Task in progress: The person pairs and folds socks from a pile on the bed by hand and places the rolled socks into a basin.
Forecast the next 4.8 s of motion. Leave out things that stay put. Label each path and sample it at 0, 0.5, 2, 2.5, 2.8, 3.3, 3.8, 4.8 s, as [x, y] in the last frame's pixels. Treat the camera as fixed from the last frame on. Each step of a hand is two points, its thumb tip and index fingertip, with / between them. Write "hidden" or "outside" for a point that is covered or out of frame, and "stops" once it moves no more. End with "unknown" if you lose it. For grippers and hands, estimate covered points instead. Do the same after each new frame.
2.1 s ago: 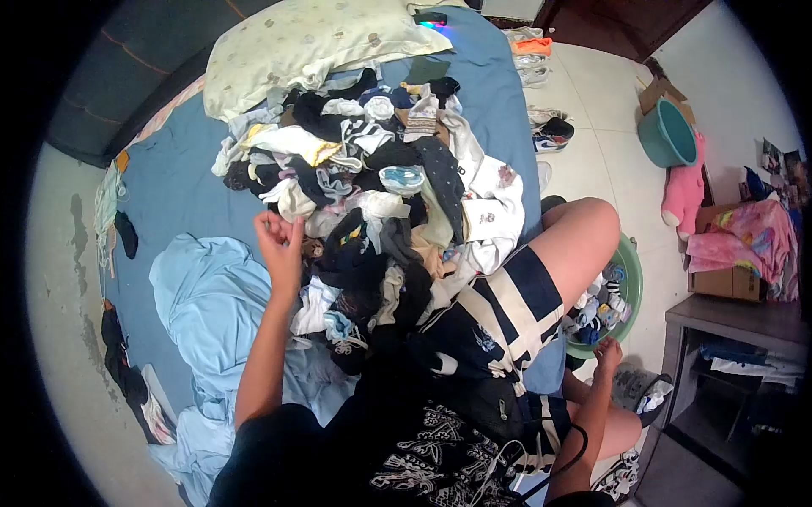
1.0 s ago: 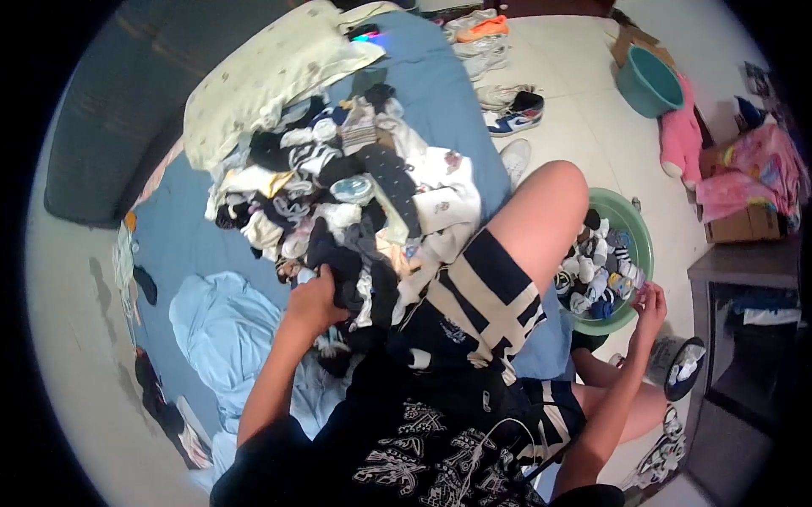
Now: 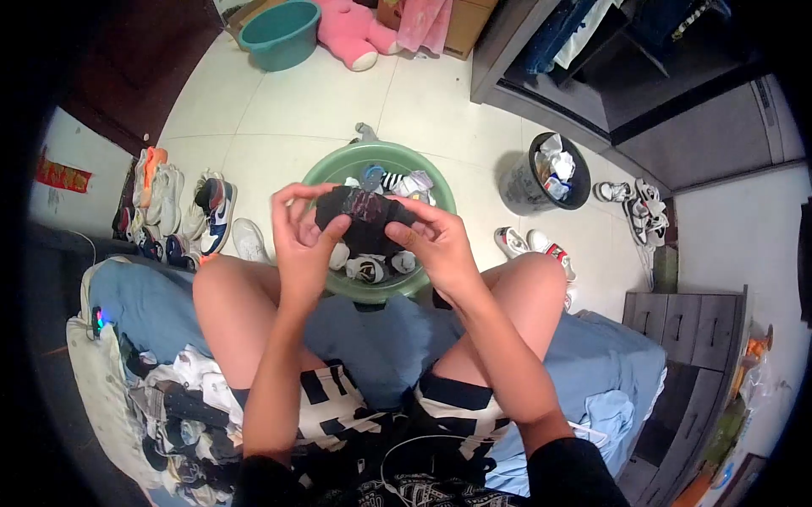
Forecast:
dark gray sock pair with gray and red pattern: [364, 218] [361, 220] [283, 250] [340, 227] [356, 232] [354, 253] [357, 257] [356, 250]
left hand: [356, 224]/[325, 193] [375, 239]/[353, 199] [253, 218]/[269, 219] [299, 217]/[313, 189] [349, 242]/[341, 221] [373, 261]/[359, 234] [326, 234]/[344, 229] [332, 230]/[345, 221]
right hand: [387, 229]/[384, 198] [378, 228]/[372, 209] [466, 193]/[450, 195] [397, 225]/[389, 209] [360, 253]/[353, 239] [354, 267]/[350, 255] [383, 239]/[396, 223] [370, 244]/[364, 233]

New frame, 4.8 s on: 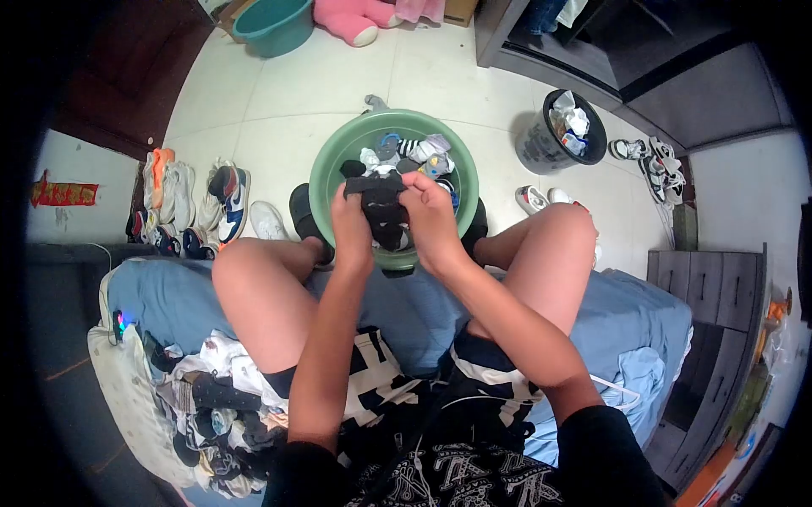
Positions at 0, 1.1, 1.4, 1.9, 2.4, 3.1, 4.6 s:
dark gray sock pair with gray and red pattern: [383, 207] [354, 196] [351, 214] [371, 213] [366, 216] [375, 213] [411, 184]
left hand: [356, 189]/[369, 180] [331, 181]/[351, 171] [320, 181]/[342, 183] [350, 190]/[358, 186] [345, 188]/[352, 175] [350, 192]/[339, 182] [377, 197]/[360, 178]
right hand: [398, 198]/[391, 187] [396, 211]/[372, 175] [389, 219]/[365, 197] [396, 208]/[375, 200] [395, 211]/[377, 195] [374, 217]/[361, 200] [412, 186]/[418, 181]

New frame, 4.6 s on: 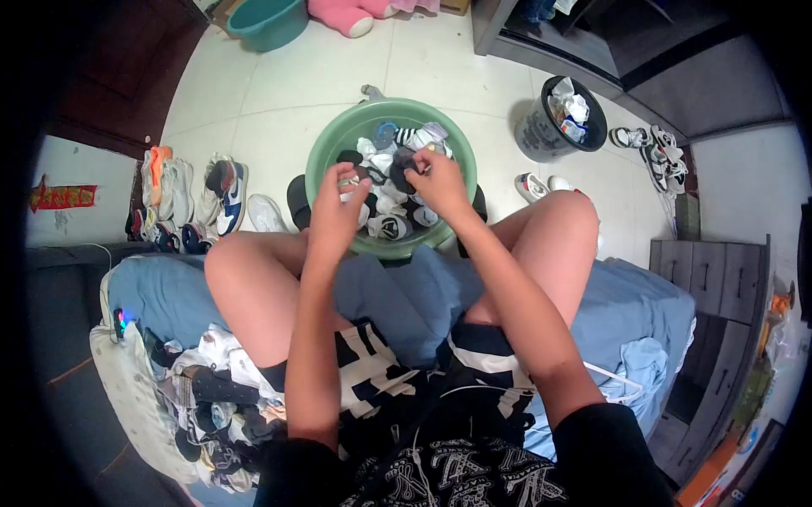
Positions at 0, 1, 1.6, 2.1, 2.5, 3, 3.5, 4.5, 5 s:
white sock with red pattern: hidden hidden [243, 441] [243, 441] [277, 437] [260, 456] [253, 448] [244, 434] [244, 434]
black sock pair with white stripes: hidden hidden hidden [316, 495] [316, 495] [316, 495] [316, 495] [288, 497] [274, 495]
left hand: [368, 184]/[351, 167] [371, 264]/[363, 251] [271, 424]/[265, 416] [321, 449]/[296, 428] [317, 448]/[299, 436] [256, 484]/[254, 461] outside/[240, 492] [329, 490]/[324, 502] [295, 495]/[280, 496]
right hand: [406, 173]/[412, 168] [413, 214]/[420, 203] [434, 187]/[434, 188] [425, 219]/[428, 217] [433, 220]/[433, 217] [430, 225]/[430, 224] [429, 229]/[430, 225] [431, 232]/[431, 231] [431, 237]/[431, 236]

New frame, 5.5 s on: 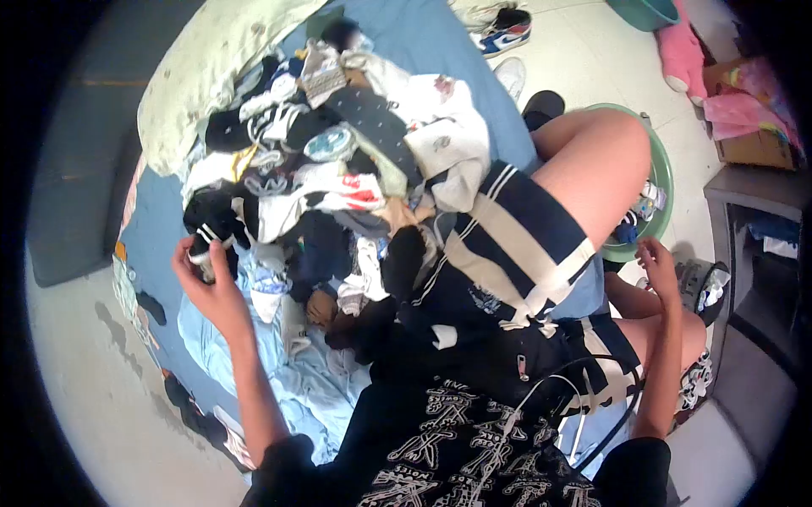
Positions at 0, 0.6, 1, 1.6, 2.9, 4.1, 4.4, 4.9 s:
black sock pair with white stripes: [214, 222] [717, 270] [715, 268] [707, 239] [710, 237] [699, 246] [707, 243] [699, 246]
left hand: [213, 243]/[196, 241] [695, 266]/[726, 248] [704, 243]/[707, 233] [692, 178]/[701, 184] [697, 205]/[703, 208] [684, 223]/[696, 209] [694, 215]/[703, 197] [697, 247]/[697, 239]
right hand: [643, 248]/[640, 245] [695, 272]/[718, 255] [715, 272]/[718, 281] [710, 257]/[712, 270] [700, 266]/[705, 258] [705, 260]/[706, 257] [715, 275]/[721, 269] [687, 249]/[689, 244]

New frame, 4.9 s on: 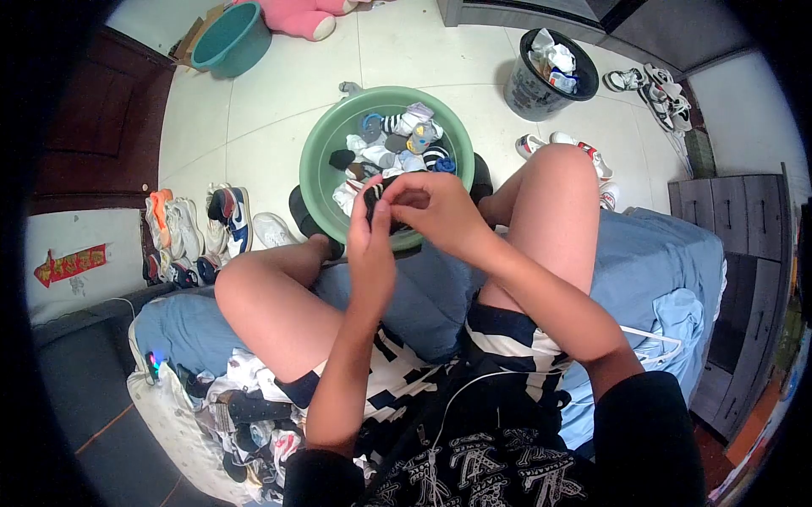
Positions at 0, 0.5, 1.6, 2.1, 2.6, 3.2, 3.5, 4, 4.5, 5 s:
black sock pair with white stripes: [378, 203] [356, 204] [354, 203] [351, 204] [347, 207] [348, 217] [331, 223] [364, 238] [438, 189] hidden
left hand: [384, 201]/[387, 179] [326, 205]/[329, 189] [325, 195]/[343, 187] [319, 199]/[343, 186] [315, 180]/[338, 174] [330, 183]/[345, 183] [302, 198]/[303, 191] [255, 208]/[265, 200] [262, 209]/[275, 200] [277, 192]/[286, 188]
right hand: [389, 212]/[386, 203] [373, 205]/[377, 188] [363, 218]/[355, 210] [361, 216]/[352, 214] [373, 188]/[369, 174] [377, 183]/[383, 169] [348, 224]/[346, 224] [361, 246]/[374, 238] [445, 185]/[447, 187] [428, 185]/[430, 178]

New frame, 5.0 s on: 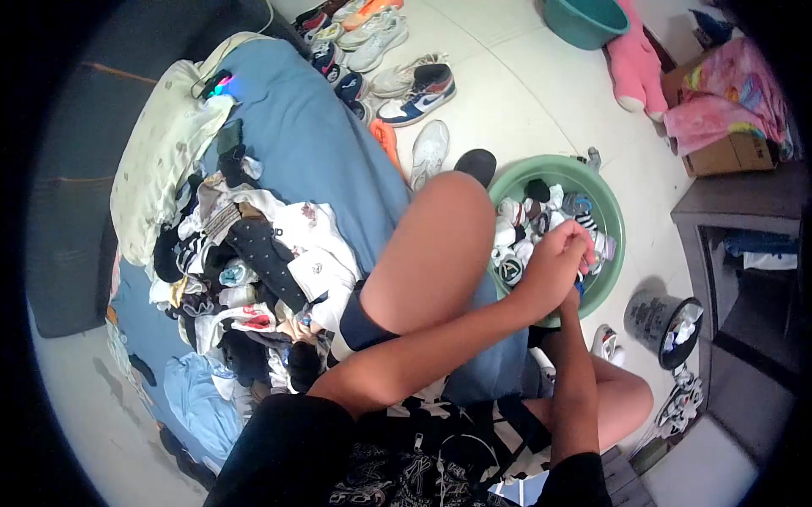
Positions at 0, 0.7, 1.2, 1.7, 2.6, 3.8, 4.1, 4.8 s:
white sock pair with yellow trim: [166, 293] [166, 293] [166, 293] [166, 293] [166, 293] [263, 275] [533, 267] [626, 276]
left hand: [583, 240]/[590, 248] [501, 311]/[507, 315] [178, 289]/[160, 265] [202, 313]/[189, 299] [218, 374]/[208, 366] [223, 314]/[248, 274] [607, 295]/[609, 278] [651, 246]/[640, 249]
right hand: [555, 288]/[560, 285] [637, 355]/[635, 354] [631, 361]/[625, 355] [632, 357]/[629, 350] outside/[520, 501] unknown

